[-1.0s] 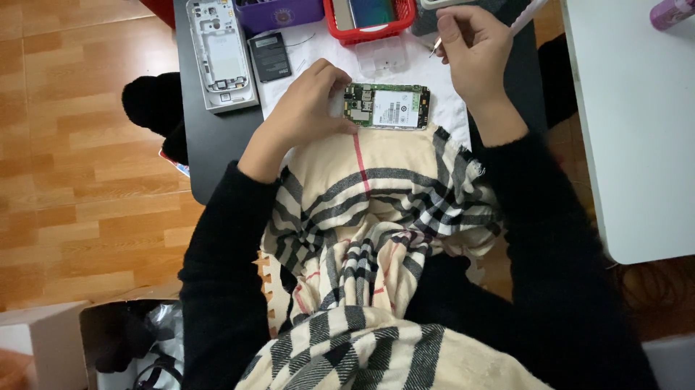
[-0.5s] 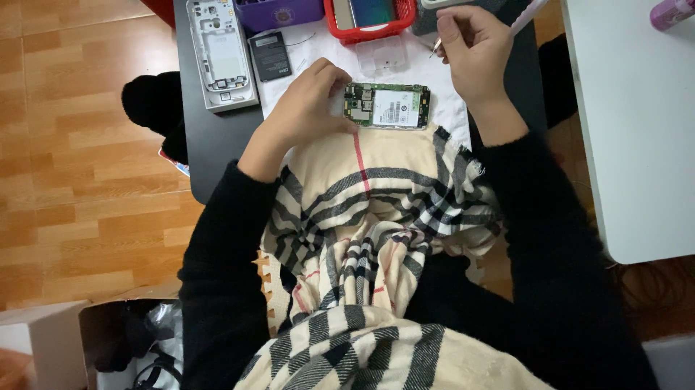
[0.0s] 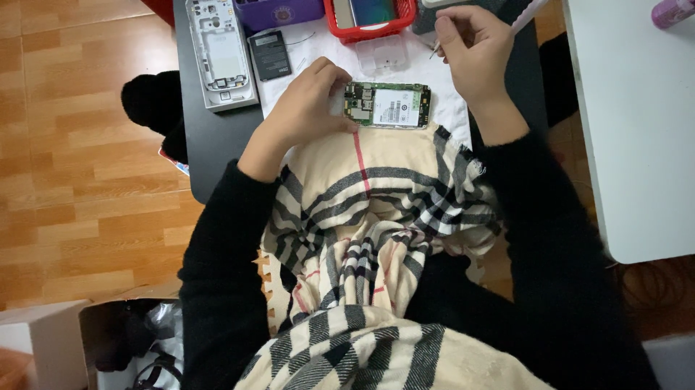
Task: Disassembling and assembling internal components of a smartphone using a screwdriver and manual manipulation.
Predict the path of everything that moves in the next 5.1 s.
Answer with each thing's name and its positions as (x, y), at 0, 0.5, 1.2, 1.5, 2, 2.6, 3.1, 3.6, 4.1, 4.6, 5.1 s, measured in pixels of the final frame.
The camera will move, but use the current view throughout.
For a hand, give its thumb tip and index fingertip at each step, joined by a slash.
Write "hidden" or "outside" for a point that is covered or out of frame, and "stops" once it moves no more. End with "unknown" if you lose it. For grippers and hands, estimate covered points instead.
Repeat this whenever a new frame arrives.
left hand: (354, 132)/(347, 85) (355, 133)/(346, 84) (358, 123)/(352, 68) (362, 126)/(351, 78) (356, 131)/(346, 79) (358, 132)/(346, 79) (357, 131)/(346, 79) (358, 132)/(347, 78) (359, 118)/(342, 74) (361, 110)/(329, 75) (358, 108)/(330, 76)
right hand: (442, 19)/(436, 18) (418, 60)/(415, 61) (434, 68)/(417, 83) (436, 62)/(417, 81) (430, 73)/(418, 86) (429, 89)/(421, 91) stops

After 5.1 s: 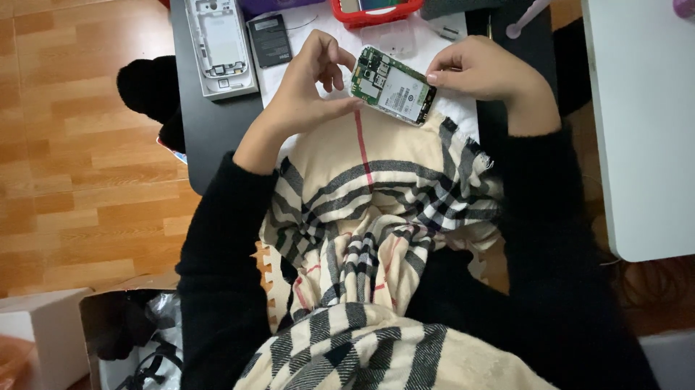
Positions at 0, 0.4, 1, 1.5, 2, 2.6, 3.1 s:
left hand: (361, 101)/(332, 67) (364, 103)/(332, 66) (367, 108)/(333, 67) (368, 111)/(334, 69) (369, 114)/(334, 74) (370, 118)/(335, 79) (367, 124)/(344, 84)

